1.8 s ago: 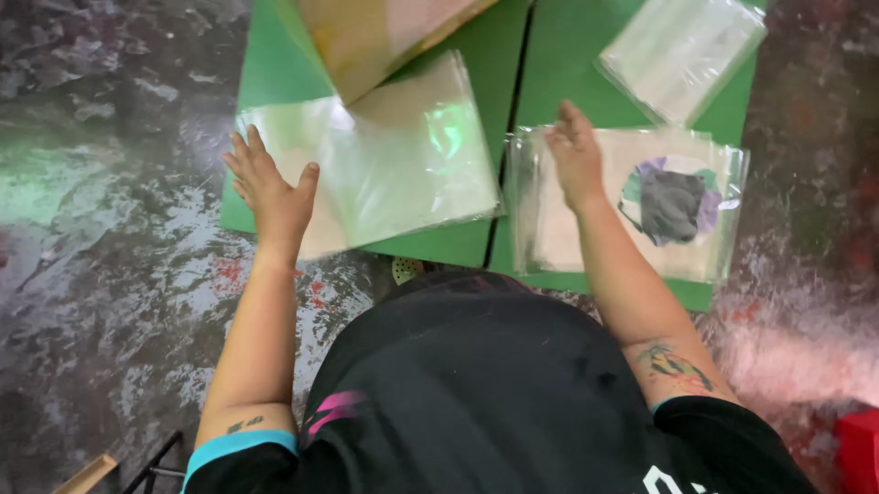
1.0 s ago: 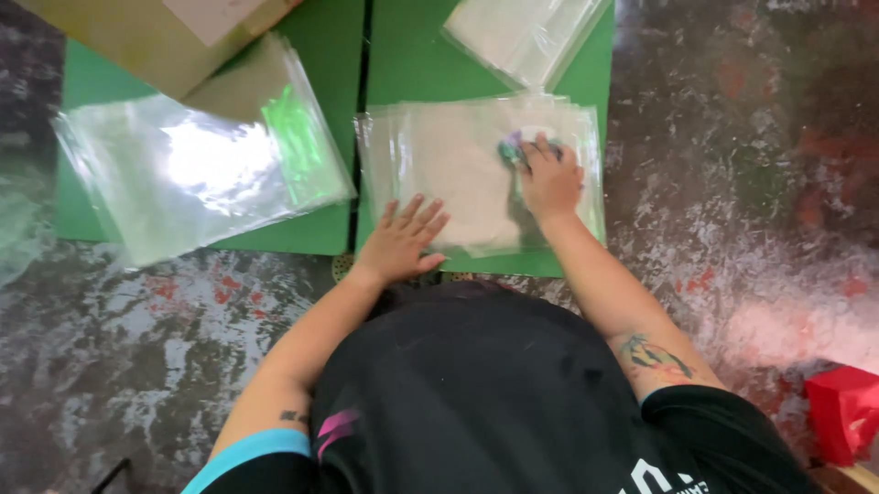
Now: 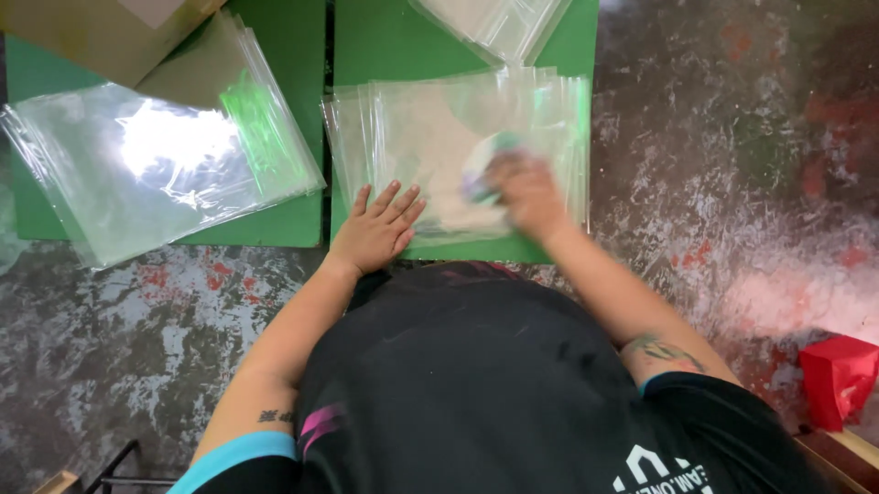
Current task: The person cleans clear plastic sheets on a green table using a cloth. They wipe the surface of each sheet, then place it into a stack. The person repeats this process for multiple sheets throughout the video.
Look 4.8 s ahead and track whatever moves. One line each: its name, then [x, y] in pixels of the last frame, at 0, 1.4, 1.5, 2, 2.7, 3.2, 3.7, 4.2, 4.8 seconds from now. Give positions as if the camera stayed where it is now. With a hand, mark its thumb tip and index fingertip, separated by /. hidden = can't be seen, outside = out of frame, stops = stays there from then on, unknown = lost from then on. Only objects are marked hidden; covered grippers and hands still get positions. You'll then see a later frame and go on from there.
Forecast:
round patchwork cloth: [497, 167] [465, 126] [417, 154] [467, 109] [510, 116] [501, 133] [486, 155] stops
clear plastic sheet: [464, 158] [467, 158] [462, 157] [465, 161] [457, 156] [309, 135] [238, 187] [219, 159] [231, 161]
left hand: [411, 233]/[422, 201] [363, 162]/[376, 175] [353, 187]/[370, 182] [395, 221]/[396, 214] [396, 223]/[399, 214] [259, 217]/[294, 218] [157, 221]/[170, 221] [160, 211]/[108, 189] [178, 181]/[147, 151]
right hand: [492, 188]/[490, 194] [465, 143]/[450, 126] [432, 180]/[409, 151] [477, 132]/[458, 125] [504, 140]/[493, 126] [485, 127]/[480, 100] [397, 127]/[397, 83] [367, 178]/[380, 136] [378, 175]/[371, 147]

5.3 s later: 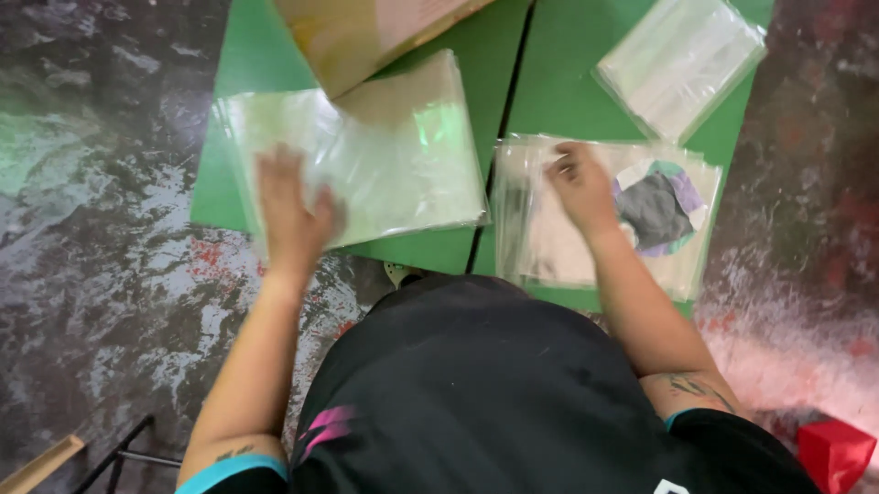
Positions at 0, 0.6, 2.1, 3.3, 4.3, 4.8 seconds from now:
round patchwork cloth: [657, 207] [631, 173] [599, 203] [670, 203] [680, 157] outside
clear plastic sheet: [611, 220] [611, 220] [611, 220] [611, 220] [611, 220] [639, 182]
left hand: [332, 192]/[309, 156] [510, 278]/[516, 231] [510, 264]/[519, 236] [504, 261]/[517, 232] [508, 249]/[519, 233] [546, 160]/[546, 171]
right hand: [547, 176]/[556, 153] [584, 202]/[594, 170] [533, 220]/[522, 205] [627, 227]/[616, 199] [645, 175]/[650, 151] outside

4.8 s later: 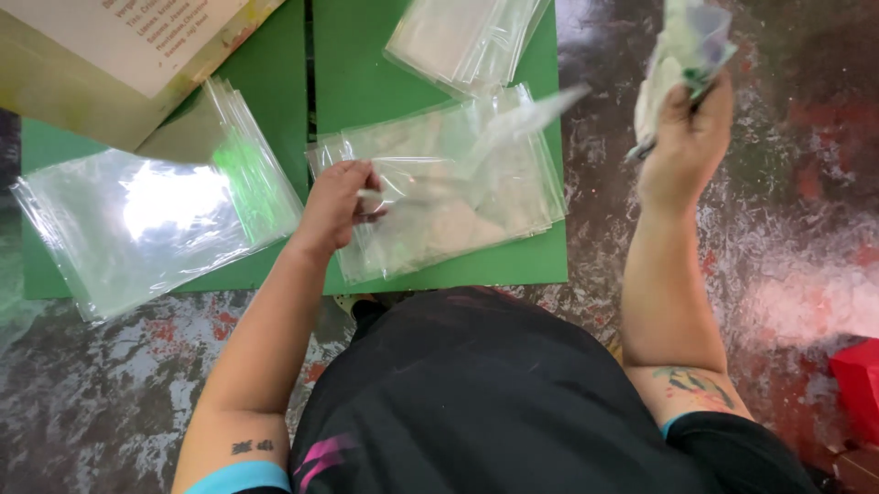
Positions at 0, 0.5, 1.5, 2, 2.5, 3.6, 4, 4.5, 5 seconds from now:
round patchwork cloth: [683, 69] [443, 179] [482, 119] [538, 92] [491, 127] [483, 165] stops
clear plastic sheet: [460, 162] [441, 174] [436, 177] [436, 177] [436, 249] [206, 232] [192, 233] [137, 224] [113, 223]
left hand: [361, 161]/[370, 172] [347, 178]/[328, 176] [429, 258]/[396, 203] [420, 254]/[401, 213] [364, 266]/[369, 263] [151, 202]/[152, 198] [184, 197]/[189, 188] [153, 210]/[142, 191] [254, 237]/[224, 198]
right hand: [673, 87]/[684, 58] [456, 199]/[438, 168] [470, 134]/[458, 124] [537, 124]/[537, 93] [502, 167]/[484, 126] [334, 228]/[351, 179] [334, 206]/[368, 163] [301, 194]/[311, 182] [310, 189]/[301, 162]

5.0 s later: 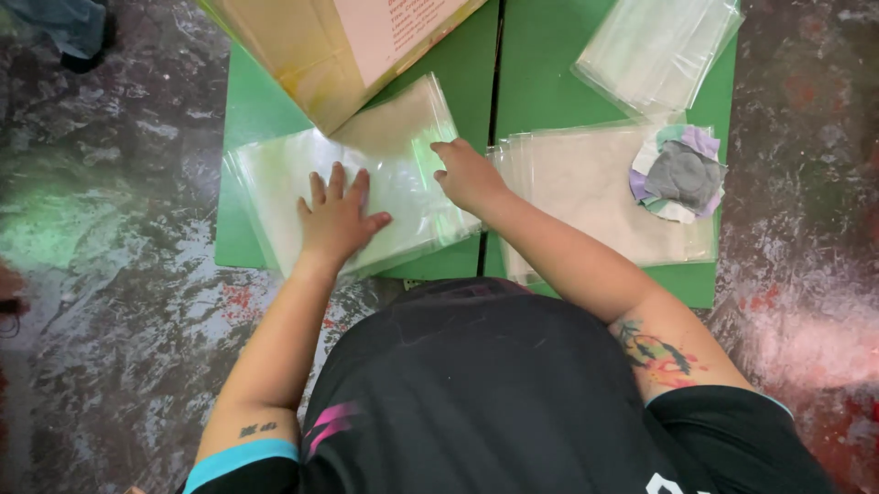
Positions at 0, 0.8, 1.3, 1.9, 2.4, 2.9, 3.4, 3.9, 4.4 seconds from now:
round patchwork cloth: [677, 172] [677, 172] [677, 172] [677, 172] [654, 161] [541, 223] [647, 150] [527, 141] [607, 186]
clear plastic sheet: [354, 185] [386, 192] stops
left hand: [387, 216]/[359, 175] [399, 211]/[363, 161] [402, 192]/[359, 143] [391, 183]/[349, 143] [502, 265]/[515, 222] [497, 264]/[478, 217] [501, 264]/[483, 217] stops
right hand: [440, 175]/[433, 148] [444, 195]/[450, 152] [447, 192]/[452, 157] [452, 195]/[455, 162] [589, 190]/[630, 143] [511, 241]/[506, 216] [605, 146]/[608, 121] [494, 167]/[481, 145] [579, 221]/[570, 205]

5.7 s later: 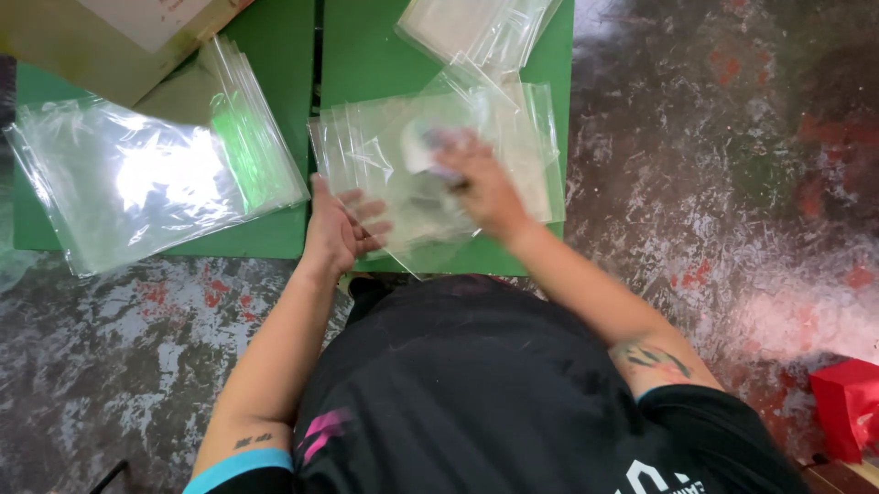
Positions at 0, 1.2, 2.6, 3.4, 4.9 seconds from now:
round patchwork cloth: [437, 154] [469, 153] [516, 163] stops
clear plastic sheet: [439, 167] [358, 185] [258, 156] [266, 160] [256, 180]
left hand: [316, 178]/[362, 197] [274, 252]/[302, 240] [177, 218]/[166, 182] [277, 171]/[249, 133] [270, 161]/[220, 123]
right hand: [441, 180]/[432, 156] [445, 158]/[432, 141] [344, 147]/[337, 112] [352, 177]/[330, 136] [353, 141]/[374, 98]

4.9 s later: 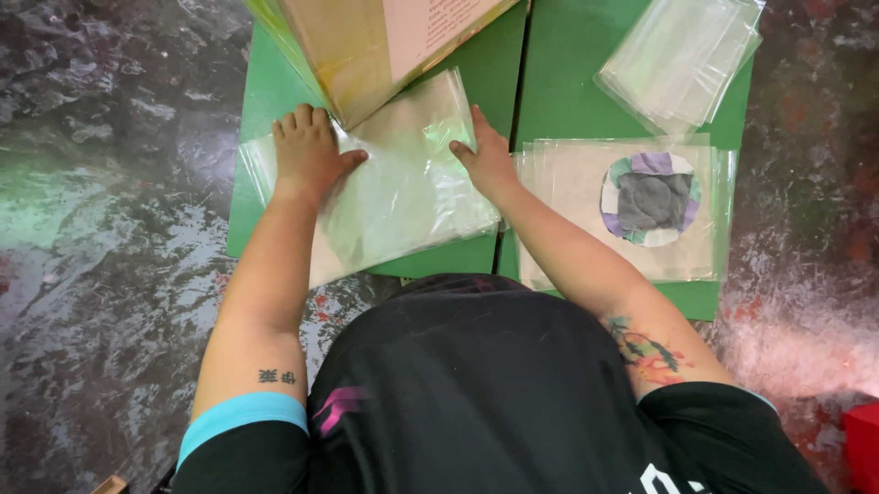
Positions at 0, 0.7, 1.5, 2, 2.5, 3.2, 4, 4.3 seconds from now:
round patchwork cloth: [650, 198] [650, 198] [559, 220] [622, 141] [595, 124] [729, 183] [754, 164] [631, 188]
clear plastic sheet: [621, 211] [621, 211] [621, 211] [621, 211] [621, 211] [595, 202] [604, 217] [618, 206]
left hand: [365, 161]/[323, 121] [441, 212]/[409, 174] [530, 257]/[515, 226] [522, 262]/[499, 213] [524, 262]/[502, 214] [516, 268]/[510, 246] [455, 210]/[457, 221] [484, 235]/[451, 200]
right hand: [452, 147]/[475, 107] [596, 155]/[635, 119] [524, 244]/[510, 223] [581, 156]/[576, 151] [584, 153]/[578, 124] [753, 193]/[735, 197] [758, 173]/[748, 173] [613, 212]/[612, 193]

